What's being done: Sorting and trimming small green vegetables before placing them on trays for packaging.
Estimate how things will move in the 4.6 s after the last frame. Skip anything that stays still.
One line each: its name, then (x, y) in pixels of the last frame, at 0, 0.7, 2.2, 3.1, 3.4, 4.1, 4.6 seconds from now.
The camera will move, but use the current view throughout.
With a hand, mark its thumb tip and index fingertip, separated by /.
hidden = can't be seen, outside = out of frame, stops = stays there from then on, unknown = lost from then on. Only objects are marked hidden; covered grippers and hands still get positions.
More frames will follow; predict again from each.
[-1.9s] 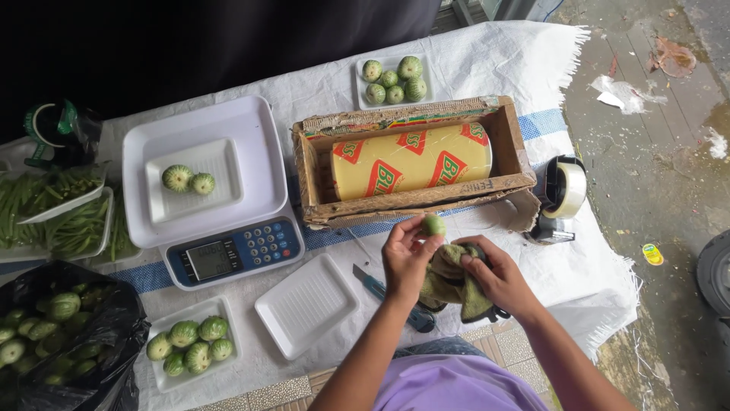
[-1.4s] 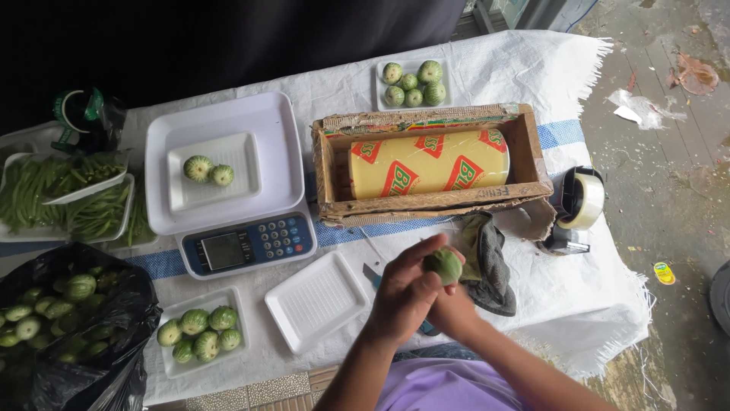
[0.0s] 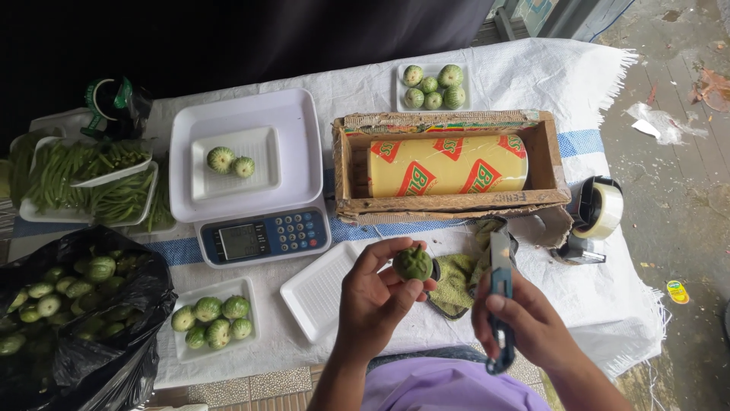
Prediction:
blue utility knife: (501, 297) (465, 307) (477, 304) (450, 312) (457, 306) (412, 262) (412, 262)
small round green eggplant: (413, 265) (419, 277) (426, 285) (408, 296) (390, 290) (221, 199) (235, 178)
left hand: (419, 283)/(411, 246) (440, 299)/(422, 256) (447, 312)/(421, 256) (397, 270)/(430, 281) (380, 266)/(412, 277) (231, 206)/(211, 193) (245, 189)/(230, 169)
right hand: (488, 299)/(484, 307) (462, 325)/(438, 264) (471, 315)/(449, 274) (443, 324)/(432, 290) (441, 302)/(442, 288) (410, 275)/(408, 248) (413, 277)/(405, 246)

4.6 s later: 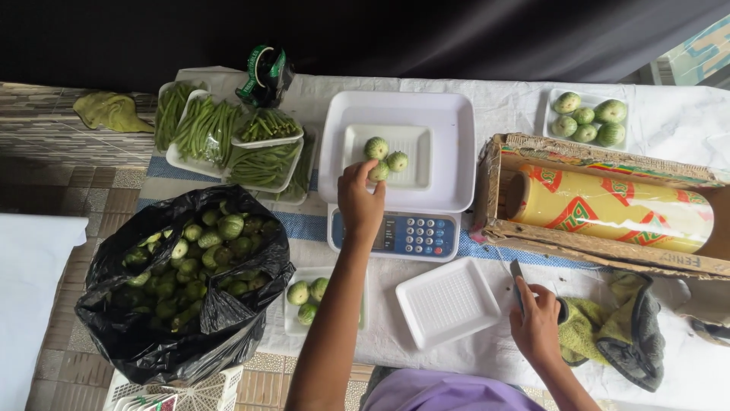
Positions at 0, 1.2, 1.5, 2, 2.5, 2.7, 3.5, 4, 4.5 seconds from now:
blue utility knife: (521, 292) (518, 308) (515, 290) (515, 290) hidden hidden hidden hidden hidden
black plastic bag of eggplants: (186, 280) (186, 280) (186, 280) (186, 280) (184, 270) (215, 268) (213, 274) (224, 272) (220, 274)
left hand: (381, 182)/(376, 161) (408, 308)/(398, 334) (403, 342)/(413, 336) (170, 312)/(173, 300) (132, 226)/(112, 207) (159, 225)/(166, 226) (124, 250)/(128, 245) (142, 241)/(148, 249) (142, 235)/(144, 242)
right hand: (518, 308)/(518, 275) (515, 333)/(544, 346) (495, 326)/(488, 314) (319, 305)/(303, 298) (214, 300)/(188, 308) (199, 259)/(178, 266) (173, 241)/(194, 216) (181, 240)/(172, 242) (170, 226)/(156, 230)

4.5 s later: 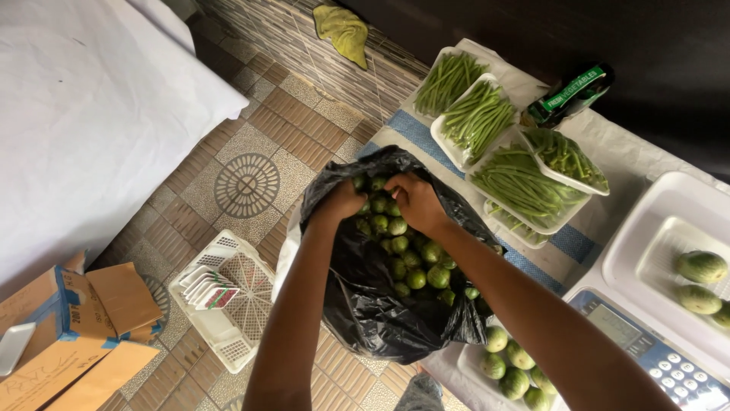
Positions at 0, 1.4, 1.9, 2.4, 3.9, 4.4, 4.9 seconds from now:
black plastic bag of eggplants: (396, 251) (399, 270) (399, 270) (399, 270) (402, 264) (400, 252) (400, 252)
larger round green eggplant: hidden (448, 244) (481, 292) (481, 291) (513, 293) (502, 296) (499, 323)
small round green eggplant: hidden (411, 244) (406, 262) hidden hidden hidden hidden
small round green eggplant: hidden hidden hidden hidden hidden (421, 225) (478, 293)
left hand: (369, 181)/(355, 183) (410, 262)/(423, 225) (404, 277)/(415, 245) (369, 207)/(372, 193) (415, 189)/(401, 193) (424, 212)/(424, 209) (464, 302)/(494, 259)
right hand: (399, 188)/(385, 184) (464, 228)/(436, 220) (506, 283)/(470, 265) (497, 268)/(474, 270) (530, 268)/(507, 269) (516, 268)/(495, 267) (499, 285)/(479, 263)

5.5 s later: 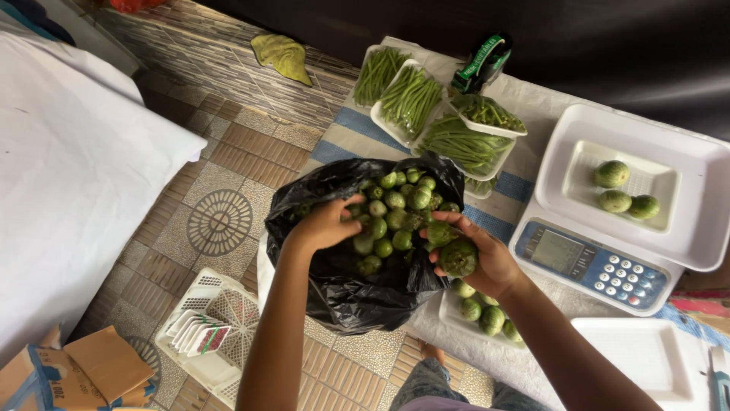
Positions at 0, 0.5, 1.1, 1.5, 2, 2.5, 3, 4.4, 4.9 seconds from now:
larger round green eggplant: (459, 258) (467, 258) (462, 266) (543, 308) outside outside stops
small round green eggplant: (440, 233) (451, 232) (444, 241) (525, 278) outside outside stops
small round green eggplant: hidden hidden (392, 236) (486, 274) (661, 383) outside outside outside outside
left hand: (359, 228)/(358, 204) (356, 190)/(345, 175) (379, 244)/(396, 213) (490, 301)/(495, 248) (677, 398)/(667, 377) outside outside outside outside
right hand: (463, 220)/(433, 215) (472, 221)/(444, 214) (465, 230)/(438, 223) (551, 283)/(517, 260) (713, 388)/outside outside outside outside outside

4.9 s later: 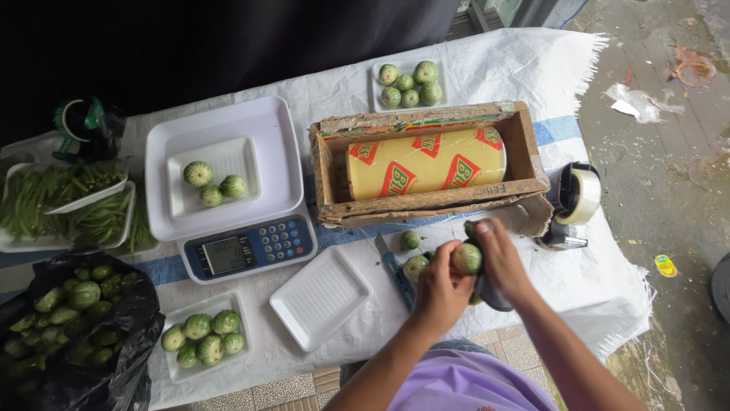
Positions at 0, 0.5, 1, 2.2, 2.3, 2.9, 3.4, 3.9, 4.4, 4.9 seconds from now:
green and grey cloth: (486, 274) (460, 271) (489, 278) (494, 272) (492, 272) (488, 278) (478, 282) (489, 292) (500, 315) (491, 299)
small round green eggplant: (467, 258) (457, 275) (481, 267) (477, 272) (474, 275) (467, 264) (454, 263) (464, 273) (469, 270) (433, 255)
left hand: (470, 274)/(459, 243) (472, 277)/(458, 264) (480, 285)/(475, 252) (486, 289)/(474, 250) (492, 289)/(462, 251) (463, 272)/(456, 244) (469, 282)/(450, 247) (475, 292)/(459, 243) (482, 289)/(457, 258) (427, 269)/(420, 237)
right hand: (477, 226)/(469, 222) (461, 252)/(457, 253) (486, 229)/(480, 241) (465, 237)/(472, 237) (463, 242)/(474, 240) (484, 242)/(474, 245) (464, 255)/(465, 252) (464, 240)/(470, 238) (463, 241)/(460, 250) (494, 235)/(498, 229)

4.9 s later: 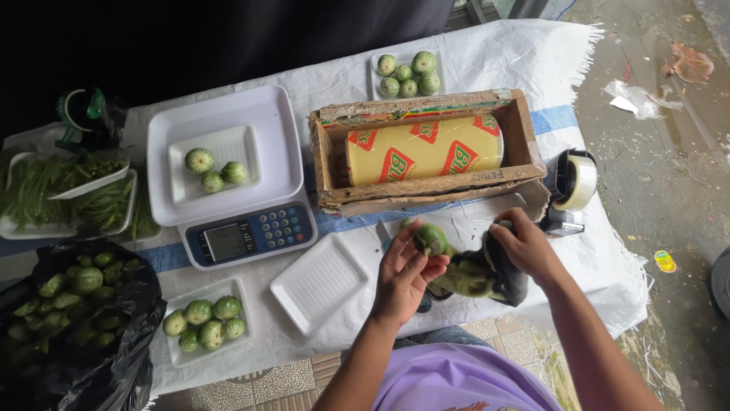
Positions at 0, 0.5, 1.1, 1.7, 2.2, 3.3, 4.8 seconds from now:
green and grey cloth: (485, 272) (476, 247) stops
blue utility knife: (387, 245) (397, 263) (409, 285) (429, 271) (426, 275) (419, 272) (430, 266)
small round green eggplant: (430, 240) (398, 253) (381, 260) (384, 259) (385, 264) (389, 267) (396, 272)
left hand: (425, 253)/(418, 222) (415, 275)/(381, 237) (386, 284)/(375, 242) (377, 274)/(377, 241) (383, 273)/(383, 241) (409, 285)/(390, 265) (415, 285)/(392, 264)
right hand: (491, 222)/(495, 217) (403, 295)/(408, 279) (423, 292)/(416, 280) (452, 293)/(428, 275) (456, 296)/(433, 252) (431, 292)/(412, 255) (439, 291)/(424, 253)

